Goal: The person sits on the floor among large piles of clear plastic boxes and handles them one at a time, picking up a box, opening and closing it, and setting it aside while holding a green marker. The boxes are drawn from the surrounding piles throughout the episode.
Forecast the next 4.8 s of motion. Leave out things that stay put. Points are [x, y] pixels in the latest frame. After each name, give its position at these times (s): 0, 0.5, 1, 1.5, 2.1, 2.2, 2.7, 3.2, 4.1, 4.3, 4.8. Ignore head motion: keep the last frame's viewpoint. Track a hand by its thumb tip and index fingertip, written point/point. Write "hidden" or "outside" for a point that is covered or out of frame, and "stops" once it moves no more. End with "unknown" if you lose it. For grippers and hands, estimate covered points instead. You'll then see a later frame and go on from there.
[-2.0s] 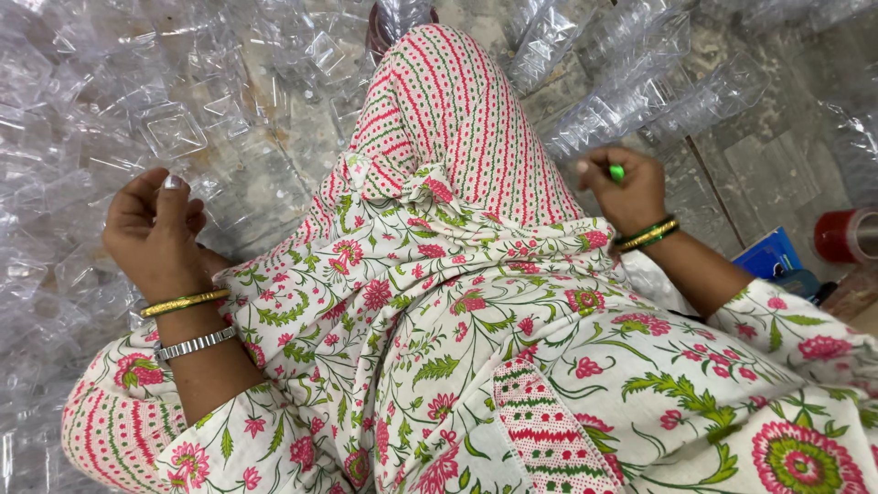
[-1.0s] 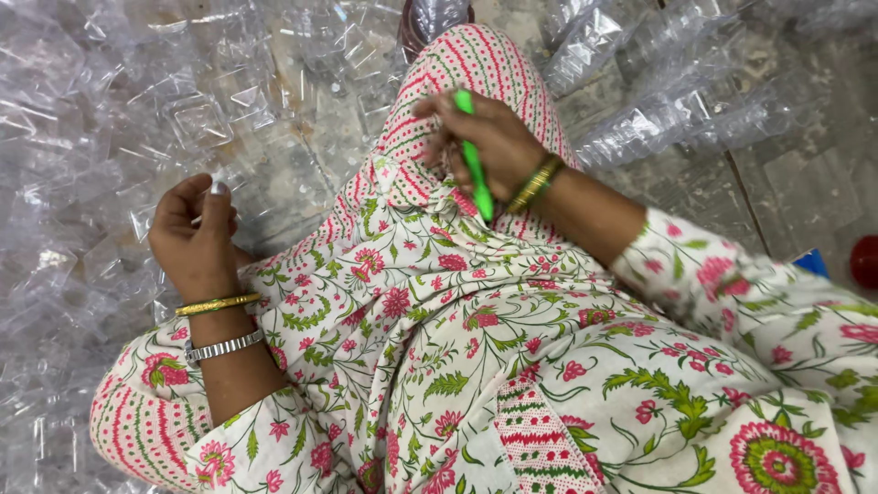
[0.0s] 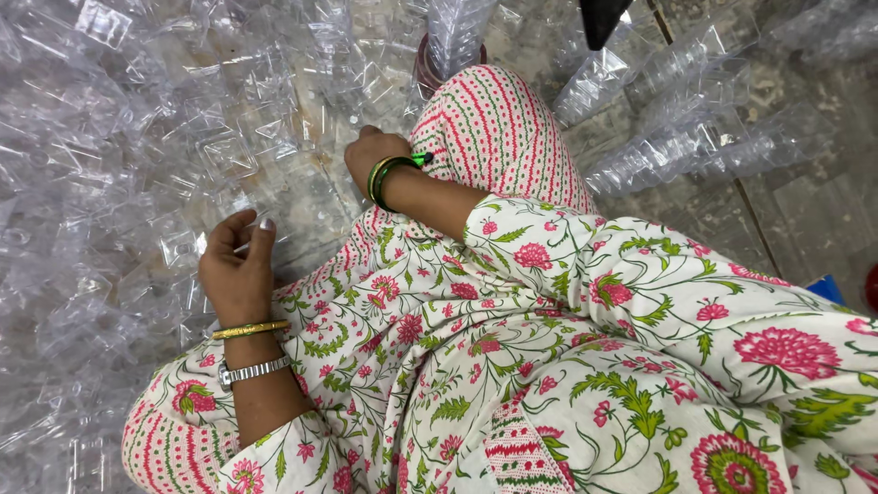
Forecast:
green marker-like cutter: [416, 159] [417, 158] [418, 155] [310, 153] [350, 150] [339, 131] [325, 128] [326, 134] [310, 132] [301, 140] [294, 171]
stack of nested clear plastic boxes: hidden hidden hidden [302, 196] [287, 162] [288, 167] [276, 155] [283, 167] [282, 202] [273, 209] [287, 212]
left hand: [266, 226]/[252, 216] [283, 229]/[266, 217] [312, 235]/[288, 215] [304, 222]/[262, 186] [300, 194]/[286, 173] [299, 201]/[286, 183] [278, 180]/[257, 155] [267, 182]/[263, 176] [181, 191]/[277, 195] [180, 188]/[270, 209] [200, 182]/[277, 212]
right hand: [369, 170]/[363, 158] [371, 173]/[368, 155] [352, 179]/[352, 160] [285, 177]/[312, 155] [289, 100]/[304, 150] [288, 118]/[304, 147] [297, 135]/[289, 127] [297, 140]/[289, 134] [289, 142]/[287, 144] [298, 128]/[299, 151] [292, 166]/[301, 169]

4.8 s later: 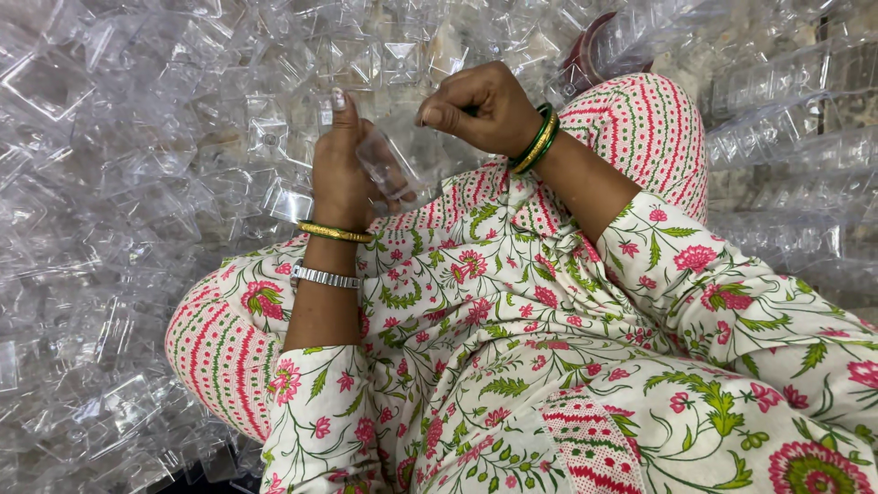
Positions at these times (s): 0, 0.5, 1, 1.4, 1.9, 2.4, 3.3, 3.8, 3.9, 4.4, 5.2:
green marker-like cutter: [423, 121] [407, 128] [467, 60] [456, 87] [494, 77] [523, 22] [478, 92] [454, 102] [465, 73] [505, 104] [498, 89]
stack of nested clear plastic boxes: [398, 161] [367, 143] [342, 124] [373, 128] [355, 116] [394, 123] [391, 113] [396, 114] [394, 113] [428, 132] [426, 145]
left hand: [330, 96]/[383, 154] [278, 115]/[331, 143] [287, 112]/[305, 104] [343, 94]/[352, 106] [388, 127]/[343, 96] [422, 144]/[379, 92] [417, 148]/[363, 78] [422, 149]/[364, 89] [421, 147]/[364, 86] [420, 181]/[404, 106] [398, 121]/[411, 123]
right hand: [427, 116]/[427, 121] [410, 118]/[410, 136] [440, 67]/[452, 52] [446, 99]/[441, 75] [446, 73]/[448, 49] [509, 6]/outside [443, 101]/[430, 88] [444, 132]/[446, 93] [438, 81]/[451, 54] [469, 29]/[464, 74] [466, 51]/[456, 83]

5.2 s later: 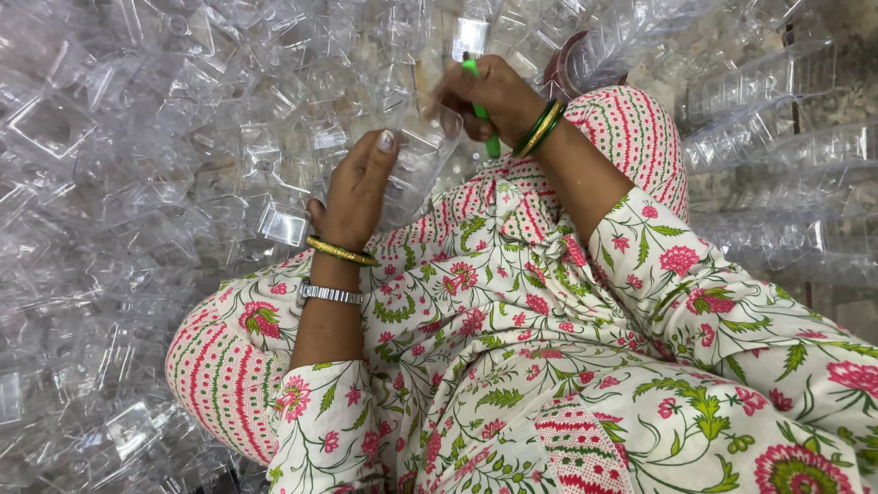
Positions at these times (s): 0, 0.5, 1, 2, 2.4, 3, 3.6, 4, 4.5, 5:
green marker-like cutter: [480, 106] [434, 115] [439, 119] [448, 146] [431, 111] [446, 127] [494, 104] [486, 129] [494, 119] [478, 80]
stack of nested clear plastic boxes: [414, 162] [419, 183] [412, 179] [380, 160] [382, 149] [367, 144] [370, 125] [394, 159] [402, 151] [380, 148]
left hand: [386, 140]/[400, 141] [393, 155]/[405, 161] [383, 157]/[382, 152] [335, 121]/[348, 158] [380, 142]/[355, 131] [357, 131]/[329, 119] [401, 146]/[332, 112] [431, 208]/[318, 93] [321, 170]/[301, 91] [260, 154]/[340, 105]
right hand: [448, 71]/[440, 102] [437, 105]/[445, 127] [439, 107]/[451, 130] [444, 128]/[448, 151] [433, 92]/[435, 126] [438, 96]/[436, 138] [453, 65]/[449, 95] [443, 120]/[438, 115] [450, 110]/[445, 99] [465, 87]/[466, 40]

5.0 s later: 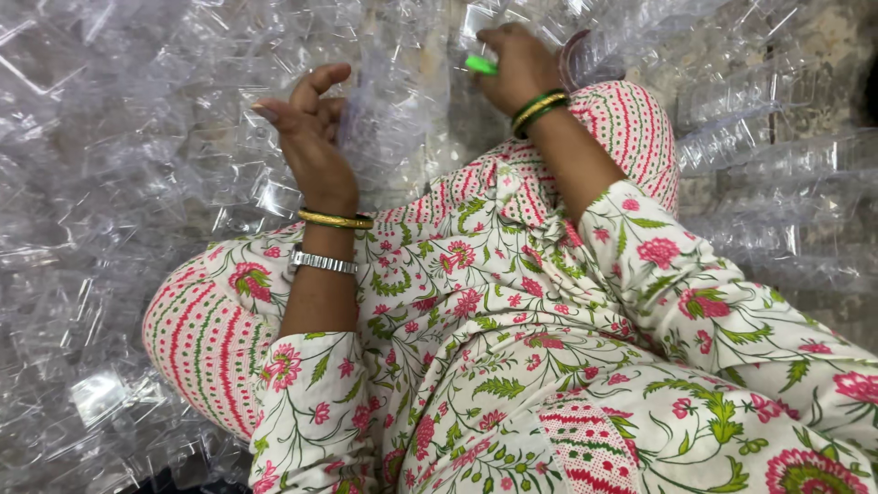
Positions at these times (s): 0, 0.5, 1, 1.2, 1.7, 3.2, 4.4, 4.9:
green marker-like cutter: [480, 65] [463, 71] [472, 41] [468, 49] [517, 55] [770, 382] [741, 343] [751, 323]
stack of nested clear plastic boxes: [381, 117] [380, 116] [385, 126] [385, 132] [398, 122] [759, 346] [776, 308] [761, 276]
clear plastic box: [477, 23] [477, 23] [476, 19] [452, 59] [434, 92] hidden hidden hidden
left hand: [258, 106]/[343, 71] [259, 99]/[342, 96] [282, 87]/[354, 120] [297, 82]/[351, 127] [318, 83]/[359, 110] [311, 112]/[316, 129] [304, 108]/[308, 123] [129, 107]/[148, 100]
right hand: [467, 70]/[472, 23] [460, 70]/[456, 44] [462, 50]/[467, 21] [452, 71]/[461, 37] [456, 77]/[459, 60] [707, 371]/[746, 341] [699, 312]/[744, 311] [712, 295]/[710, 282]

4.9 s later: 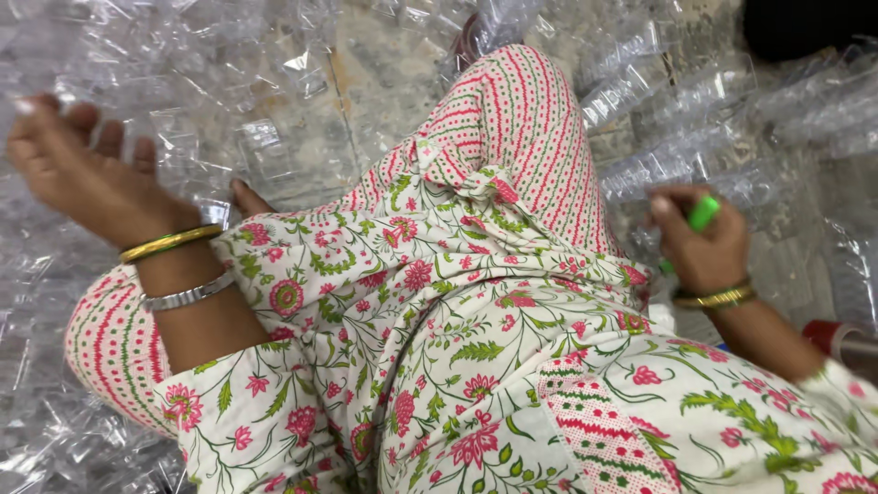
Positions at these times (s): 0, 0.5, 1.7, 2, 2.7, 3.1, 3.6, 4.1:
green marker-like cutter: [694, 226] [179, 115] [409, 17] [373, 56] [382, 74] [336, 77] [330, 91] hidden
clear plastic box: hidden hidden [352, 113] [352, 113] [323, 119] [307, 115] [303, 122] [274, 121]
left hand: [27, 109]/[50, 107] outside [162, 95]/[130, 99] [224, 95]/[152, 83] [268, 82]/[300, 94] [255, 84]/[287, 94] [259, 99]/[286, 104] [208, 104]/[234, 100]
right hand: [653, 210]/[650, 199] [174, 112]/[107, 112] [387, 29]/[365, 18] [333, 60]/[335, 38] [336, 80]/[329, 67] [333, 60]/[337, 77] [325, 84]/[350, 100] [326, 114]/[336, 127]

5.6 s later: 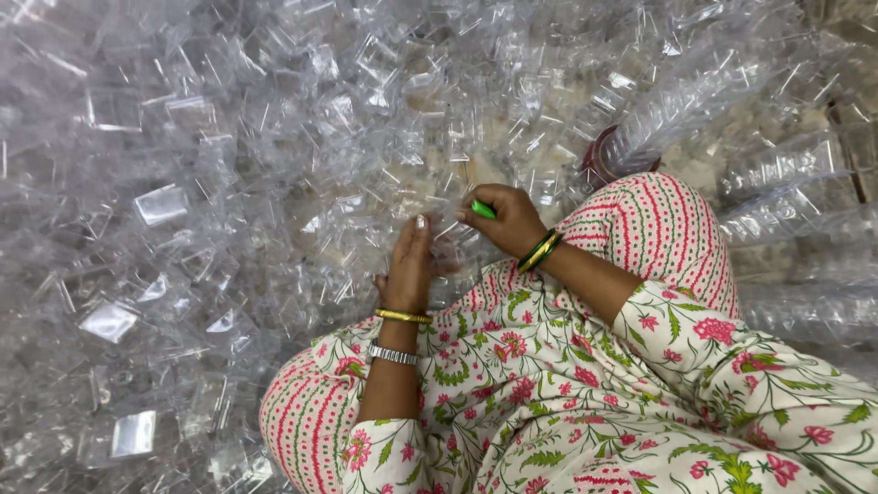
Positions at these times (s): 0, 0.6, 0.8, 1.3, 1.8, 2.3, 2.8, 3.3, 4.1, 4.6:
green marker-like cutter: [483, 209] [474, 211] [472, 209] [469, 209] [466, 212] [471, 209] [471, 208] [470, 206] stops
clear plastic box: [447, 244] [437, 246] [431, 242] [429, 242] [423, 245] [431, 240] [433, 238] [431, 239] [443, 238] [442, 235]
left hand: [418, 223]/[436, 217] [405, 226]/[425, 230] [402, 227]/[421, 230] [392, 224]/[413, 228] [388, 223]/[407, 225] [396, 219]/[424, 224] [401, 220]/[428, 230] [391, 220]/[421, 224] [410, 220]/[437, 230] [400, 219]/[424, 221]
right hand: [456, 217]/[463, 211] [449, 221]/[455, 216] [448, 222]/[454, 222] [446, 222]/[451, 230] [443, 226]/[442, 231] [446, 223]/[443, 224] [446, 219]/[456, 229] stops

